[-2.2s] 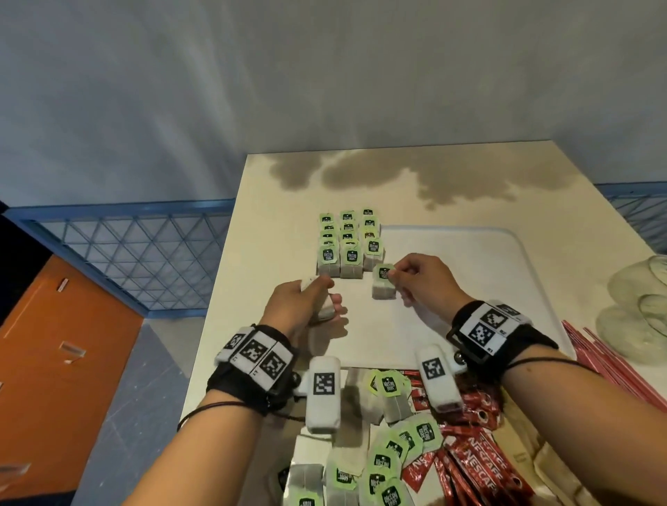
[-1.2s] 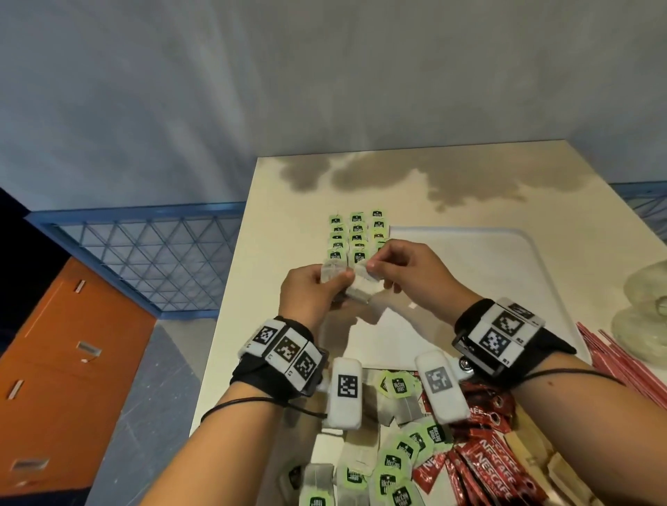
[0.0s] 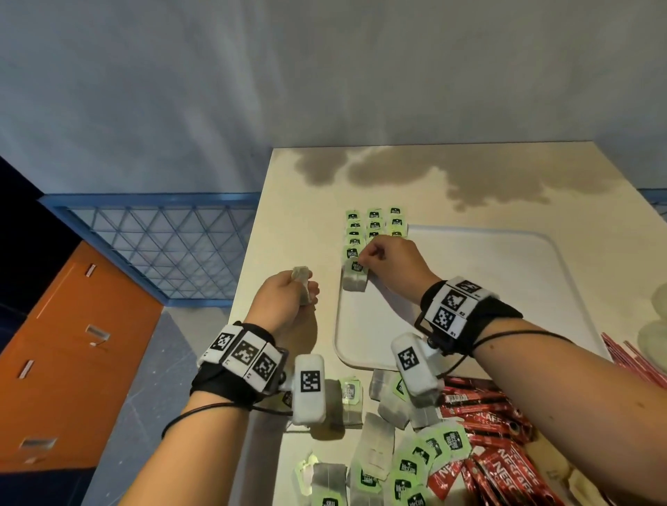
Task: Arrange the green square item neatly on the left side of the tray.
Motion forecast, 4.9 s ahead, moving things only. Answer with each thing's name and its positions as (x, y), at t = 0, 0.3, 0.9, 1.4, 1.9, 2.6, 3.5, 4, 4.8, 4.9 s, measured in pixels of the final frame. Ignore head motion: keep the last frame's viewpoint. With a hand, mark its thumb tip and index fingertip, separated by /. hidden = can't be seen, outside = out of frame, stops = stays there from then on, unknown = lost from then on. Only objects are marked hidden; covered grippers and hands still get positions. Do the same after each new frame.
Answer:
green-tagged tea bag: (355, 275) (354, 271) (350, 260) stops
green-tagged tea bag: (302, 283) (304, 276) (373, 276) (375, 283) (374, 270) stops
left hand: (300, 290)/(315, 283) (304, 276)/(311, 275) (388, 283)/(368, 273) (377, 288)/(372, 282) (355, 283)/(359, 269) (360, 281)/(360, 268) (380, 467)/(375, 418) (368, 445)/(378, 448) (427, 498)/(397, 462) (423, 482)/(400, 462)
right hand: (363, 257)/(363, 262) (356, 249)/(361, 247) (377, 265)/(383, 271) (383, 272)/(385, 269) (383, 257)/(385, 260) (411, 241)/(403, 235) (419, 401)/(412, 391) (417, 443)/(399, 414) (464, 436)/(462, 430) (473, 434)/(468, 432)

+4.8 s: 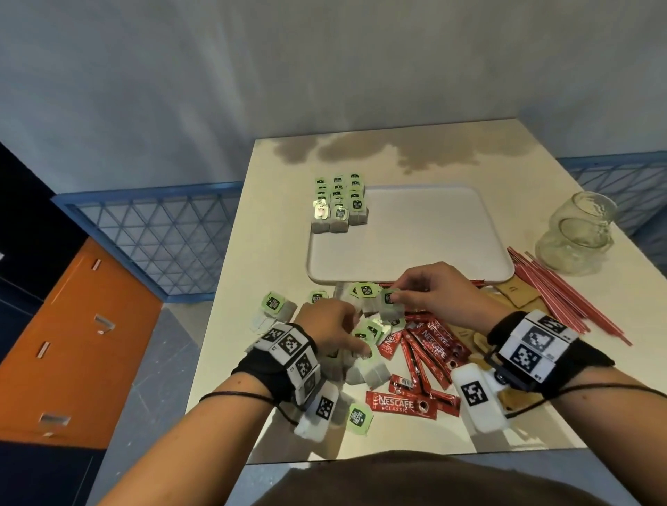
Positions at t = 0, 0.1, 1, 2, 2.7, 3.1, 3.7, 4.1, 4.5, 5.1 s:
bunch of green-tagged tea bags: (365, 339) (364, 334) (339, 265) (353, 260) (345, 264) (336, 273) (330, 266) (313, 267) (327, 256) (331, 242)
left hand: (372, 351)/(352, 333) (369, 340)/(352, 330) (334, 249)/(343, 255) (329, 234)/(351, 249) (366, 247)/(368, 269) (335, 281)/(336, 277) (344, 256)/(345, 263) (317, 266)/(311, 267) (328, 255)/(326, 257) (340, 234)/(337, 232)
right hand: (391, 296)/(391, 295) (394, 290)/(392, 291) (348, 261)/(350, 258) (348, 257)/(348, 264) (361, 257)/(354, 271) (359, 309)/(371, 286) (347, 263)/(344, 265) (348, 276)/(365, 276) (345, 253)/(345, 244) (355, 215)/(354, 214)

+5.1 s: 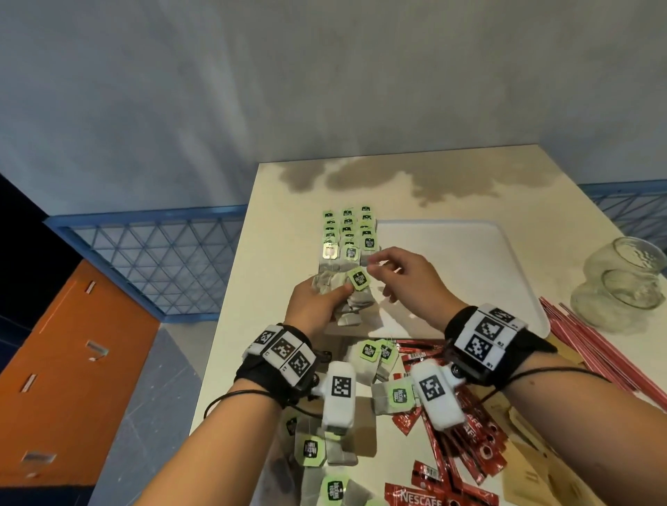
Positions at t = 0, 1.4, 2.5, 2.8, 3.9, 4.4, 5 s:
bunch of green-tagged tea bags: (342, 290) (318, 279) (293, 289) (294, 284) (336, 261) (314, 273) (295, 270)
green-tagged tea bag: hidden hidden hidden hidden (356, 271) (355, 289) (347, 261)
left hand: (353, 287)/(349, 284) (325, 275)/(323, 270) (300, 289)/(297, 283) (305, 286)/(297, 275) (357, 265)/(348, 248) (332, 275)/(324, 258) (307, 275)/(301, 254)
right hand: (371, 266)/(369, 263) (368, 247)/(374, 237) (335, 258)/(338, 261) (335, 250)/(339, 246) (364, 260)/(353, 261) (356, 279)/(362, 282) (353, 256)/(356, 254)

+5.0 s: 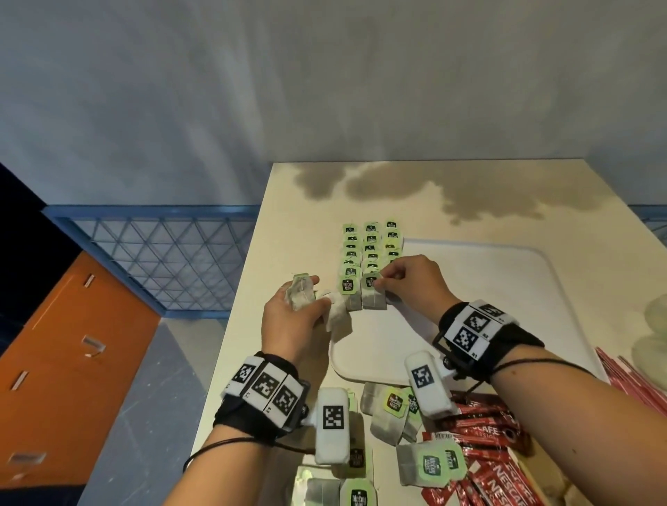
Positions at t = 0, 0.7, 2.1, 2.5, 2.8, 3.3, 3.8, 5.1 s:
bunch of green-tagged tea bags: (312, 298) (352, 302) (339, 309) (346, 314) (352, 316) (320, 318) (300, 320) hidden
green-tagged tea bag: hidden (383, 313) (392, 292) (393, 291) stops
green-tagged tea bag: hidden hidden hidden (374, 309) (370, 312) (364, 326) (350, 300) (346, 295)
left hand: (325, 305)/(320, 279) (377, 315)/(376, 305) (343, 305)/(362, 310) (363, 312)/(369, 317) (385, 320)/(384, 308) (348, 312)/(348, 317) (284, 274)/(311, 297) (372, 336)/(370, 335)
right hand: (377, 282)/(381, 280) (385, 304)/(392, 310) (400, 281)/(406, 272) (382, 294)/(388, 300) (375, 301)/(386, 309) (371, 314)/(377, 320) (363, 287)/(362, 297) (383, 324)/(386, 327)

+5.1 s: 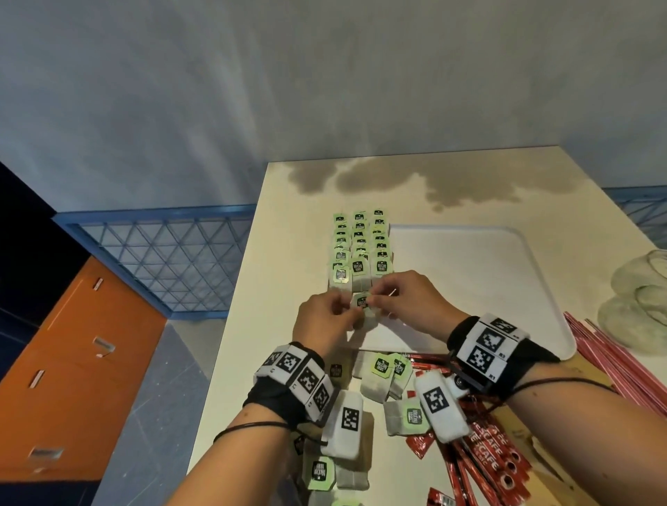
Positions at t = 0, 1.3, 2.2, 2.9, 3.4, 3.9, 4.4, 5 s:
green-tagged tea bag: (362, 309) (360, 280) stops
green-tagged tea bag: hidden hidden (360, 445) (367, 345) (373, 319) (393, 296) (381, 283) (381, 283)
green-tagged tea bag: hidden hidden hidden (350, 359) (367, 339) (337, 306) (337, 294) (395, 312)
left hand: (360, 309)/(358, 308) (318, 353)/(312, 334) (334, 461)/(327, 424) (369, 365)/(362, 358) (364, 340)/(359, 328) (331, 304)/(328, 304) (330, 301)/(332, 291) (324, 285)/(323, 282)
right hand: (369, 298)/(372, 300) (373, 352)/(373, 340) (353, 448)/(355, 411) (367, 358)/(368, 352) (377, 322)/(373, 319) (394, 286)/(393, 286) (377, 264)/(381, 254) (396, 295)/(396, 298)

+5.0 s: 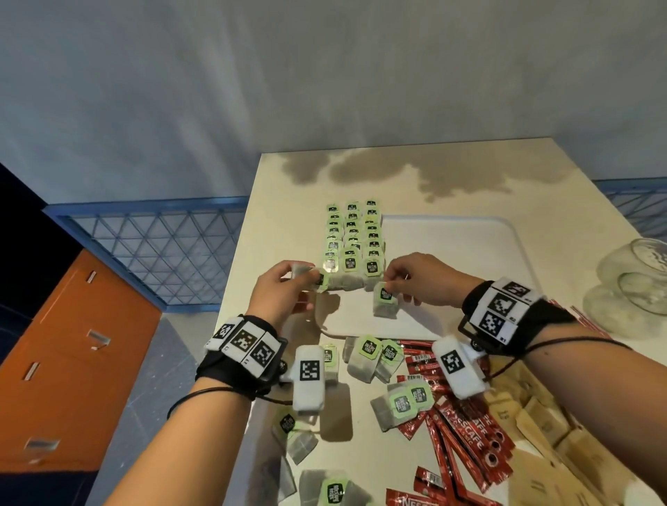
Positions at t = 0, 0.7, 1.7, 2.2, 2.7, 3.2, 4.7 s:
green-tagged tea bag: (386, 300) (374, 278) stops
green-tagged tea bag: (316, 279) (328, 278) (350, 279) stops
green-tagged tea bag: (365, 357) (365, 357) (365, 357) (365, 357) (361, 370) (343, 388) (354, 344)
green-tagged tea bag: (329, 363) (329, 363) (329, 363) (329, 363) (329, 363) (323, 368) (310, 329)
left hand: (315, 273)/(314, 271) (319, 273)/(320, 273) (347, 281)/(333, 273) (318, 302)/(306, 291) (287, 380)/(277, 373) (324, 411)/(311, 367) (318, 345)/(315, 345)
right hand: (386, 284)/(387, 286) (367, 255)/(370, 248) (378, 286)/(389, 280) (370, 301)/(380, 292) (343, 360)/(347, 342) (342, 389)/(347, 387) (356, 343)/(348, 323)

